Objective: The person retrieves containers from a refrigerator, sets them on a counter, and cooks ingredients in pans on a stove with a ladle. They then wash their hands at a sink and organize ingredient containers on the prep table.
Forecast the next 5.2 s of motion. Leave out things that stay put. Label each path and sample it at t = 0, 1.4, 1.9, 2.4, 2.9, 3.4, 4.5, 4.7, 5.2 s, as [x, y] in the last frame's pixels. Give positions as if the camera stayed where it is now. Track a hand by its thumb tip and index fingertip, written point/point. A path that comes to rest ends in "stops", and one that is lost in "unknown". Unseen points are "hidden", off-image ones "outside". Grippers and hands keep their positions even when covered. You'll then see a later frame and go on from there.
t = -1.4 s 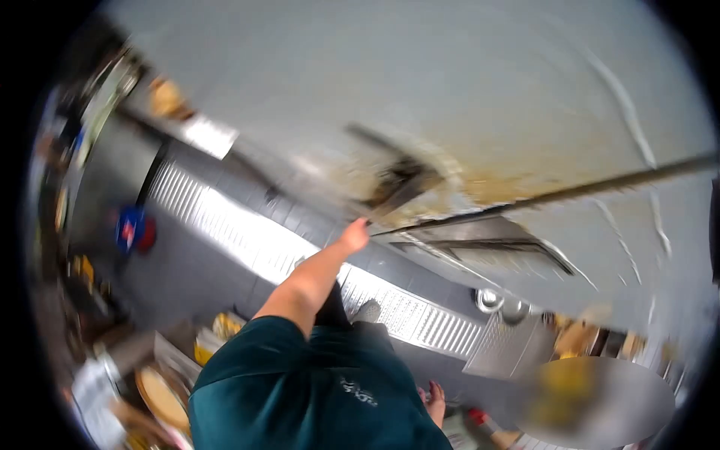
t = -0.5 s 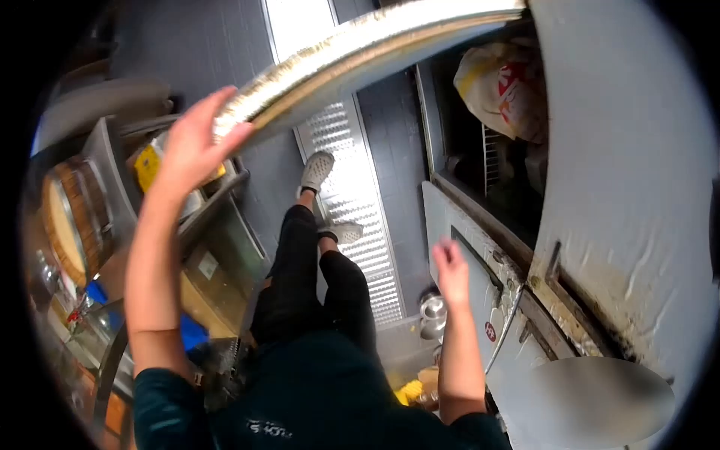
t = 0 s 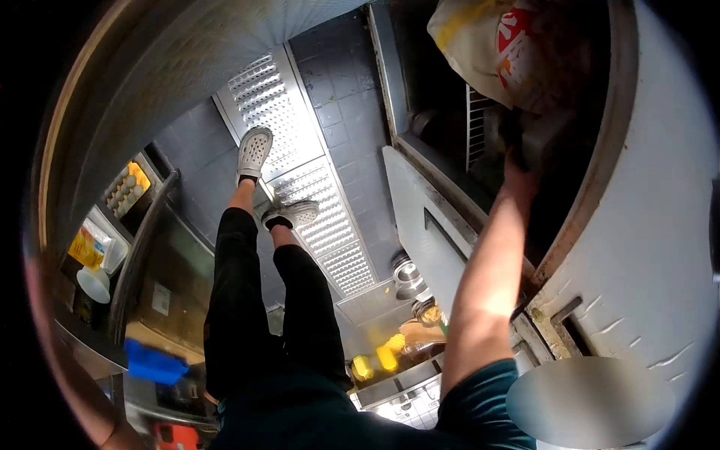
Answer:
white container of chopped greens: [538, 135] outside hidden hidden hidden hidden hidden hidden hidden
right hand: [546, 155]/[538, 144] outside unknown

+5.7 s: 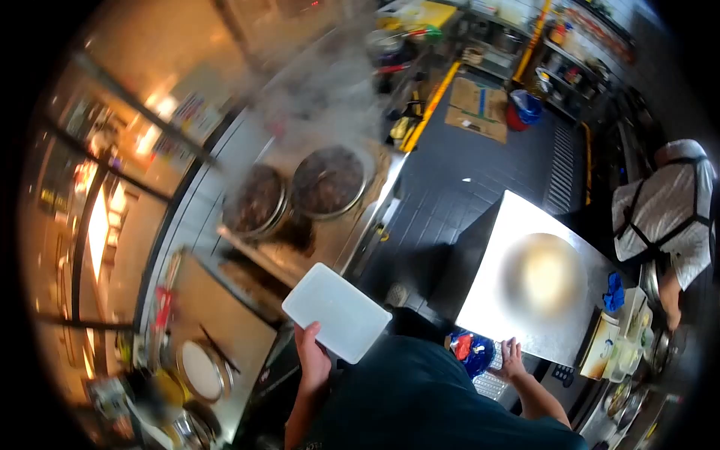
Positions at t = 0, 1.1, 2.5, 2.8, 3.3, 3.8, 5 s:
white container of chopped greens: [336, 315] [498, 71] [460, 6] [441, 7] [421, 7] stops
white plastic container lid: [336, 313] [501, 58] outside [440, 1] [422, 1] [421, 3] outside
white container of yellow vegetables: hidden outside outside [412, 8] [410, 10] stops
left hand: [318, 326]/[309, 306] [489, 58]/[483, 59] [434, 4]/[429, 4] [422, 11]/[421, 12] [423, 9]/[419, 9] [448, 14]/[443, 13] [462, 20]/[458, 20]
right hand: [487, 372]/[505, 342] [540, 177]/[544, 182] [466, 0]/[463, 4] [446, 3]/[444, 6] [432, 5]/[432, 7] [425, 9]/[420, 6] outside

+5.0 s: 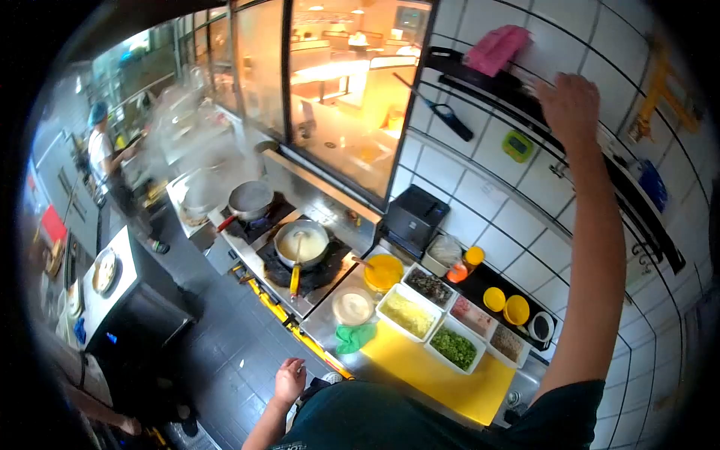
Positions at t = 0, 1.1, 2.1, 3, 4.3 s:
yellow-handled metal ladle: [297, 264] [298, 262] [286, 254] [293, 251] [386, 320]
left hand: [304, 369]/[304, 362] [284, 283]/[298, 270] [277, 264]/[279, 261] [288, 280]/[299, 270] [356, 330]/[369, 327]
right hand: [545, 87]/[560, 79] [407, 403]/[416, 391] [383, 432]/[397, 429] [427, 390]/[433, 384] [411, 335]/[413, 337]

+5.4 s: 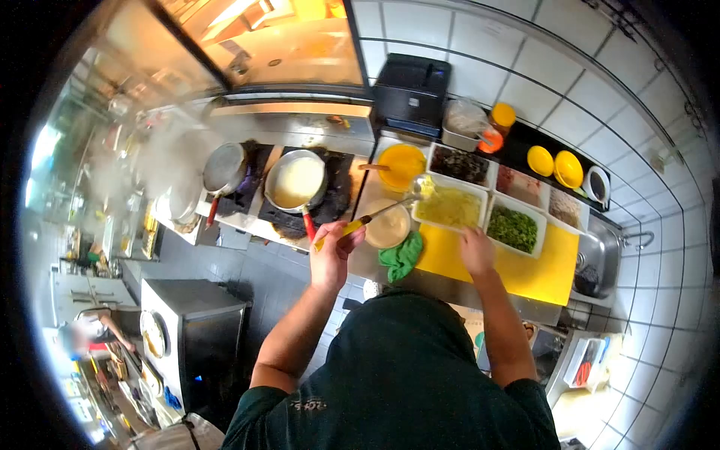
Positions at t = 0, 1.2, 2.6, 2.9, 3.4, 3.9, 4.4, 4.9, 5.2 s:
yellow-handled metal ladle: [371, 216] [471, 193] [492, 189] [486, 187] [459, 167] [444, 159] [380, 190] [307, 198] [295, 203]
left hand: [334, 228]/[342, 226] [457, 235]/[467, 220] [479, 213]/[486, 205] [472, 202]/[481, 196] [448, 170]/[451, 168] [417, 152]/[421, 152] [337, 206]/[346, 202] [319, 231]/[319, 218] [309, 240]/[305, 224]
right hand: [463, 236]/[465, 229] [472, 251]/[483, 230] [467, 252]/[475, 228] [467, 253]/[475, 228] [465, 254]/[475, 227] [487, 224]/[500, 204] [537, 196]/[541, 187] [535, 198]/[536, 196] [567, 207]/[570, 202]

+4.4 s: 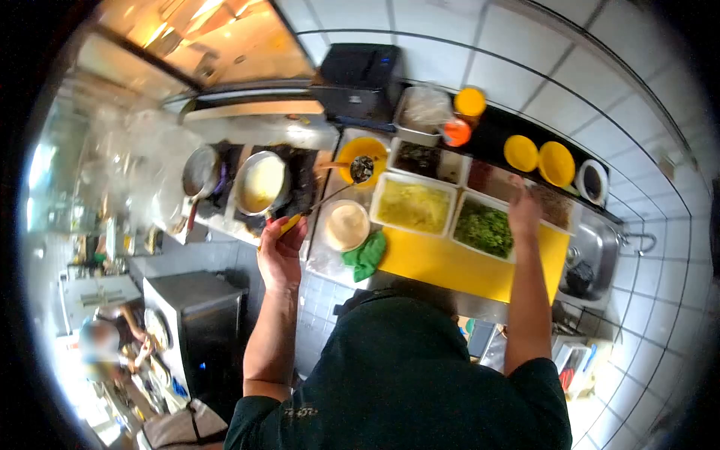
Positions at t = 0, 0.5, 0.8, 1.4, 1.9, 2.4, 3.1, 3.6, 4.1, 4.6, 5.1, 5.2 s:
yellow-handled metal ladle: [317, 205] [257, 211] [250, 215] [278, 231] [423, 226] [445, 235] [492, 232] [427, 231] [377, 228] [365, 234] [362, 240] [371, 248]
white container of diced ham: [493, 182] [493, 182] [493, 182] [493, 182] [493, 182] [493, 182] [498, 187] [503, 192] [504, 248] [469, 288] [482, 257] [483, 251]
left hand: [273, 226]/[282, 221] [273, 242]/[270, 229] [266, 249]/[262, 234] [275, 278]/[274, 263] [386, 280]/[395, 267] [405, 286]/[419, 270] [454, 276]/[471, 260] [395, 285]/[408, 273] [351, 277]/[360, 270] [328, 275]/[343, 266] [338, 287]/[347, 277] [351, 288]/[360, 277]
right hand: [515, 194]/[522, 183] [512, 198]/[515, 193] [554, 207]/[558, 201] [541, 201]/[553, 208] [520, 216]/[518, 207] [523, 226]/[529, 215] [521, 220]/[516, 207] [528, 223]/[523, 211] [525, 289]/[525, 283] [483, 323]/[483, 317] [498, 293]/[497, 284] [497, 288]/[496, 280]

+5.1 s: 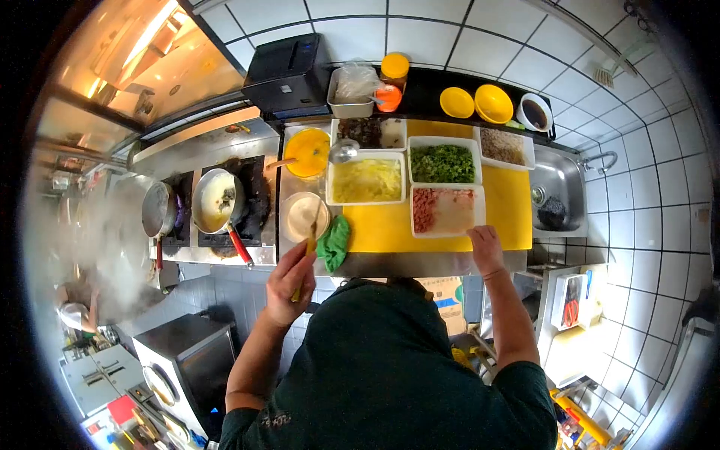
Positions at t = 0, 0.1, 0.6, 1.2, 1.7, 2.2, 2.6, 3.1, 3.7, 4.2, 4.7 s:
yellow-handled metal ladle: [318, 208] [329, 214] [237, 219] [214, 231] [198, 251] stops
white container of diced ham: [447, 210] [446, 204] [449, 210] [447, 211] [309, 224] [314, 237] [313, 240] [315, 248] [318, 245] [318, 243] [323, 241]
left hand: [309, 267]/[314, 252] [322, 265]/[327, 249] [253, 254]/[252, 238] [249, 257]/[232, 236] [265, 239]/[259, 219] [268, 236]/[267, 218] [270, 239]/[268, 219] [268, 238]/[276, 221] [272, 228]/[285, 214] [275, 227]/[287, 209] [280, 222]/[295, 211]
right hand: [474, 241]/[470, 232] [471, 236]/[467, 228] [466, 243]/[477, 233] [480, 229]/[486, 228] [356, 236]/[365, 231] [320, 230]/[306, 214] [330, 246]/[329, 238] [327, 251]/[325, 247] [346, 281]/[336, 279] [347, 280]/[348, 273] [324, 297]/[336, 284]

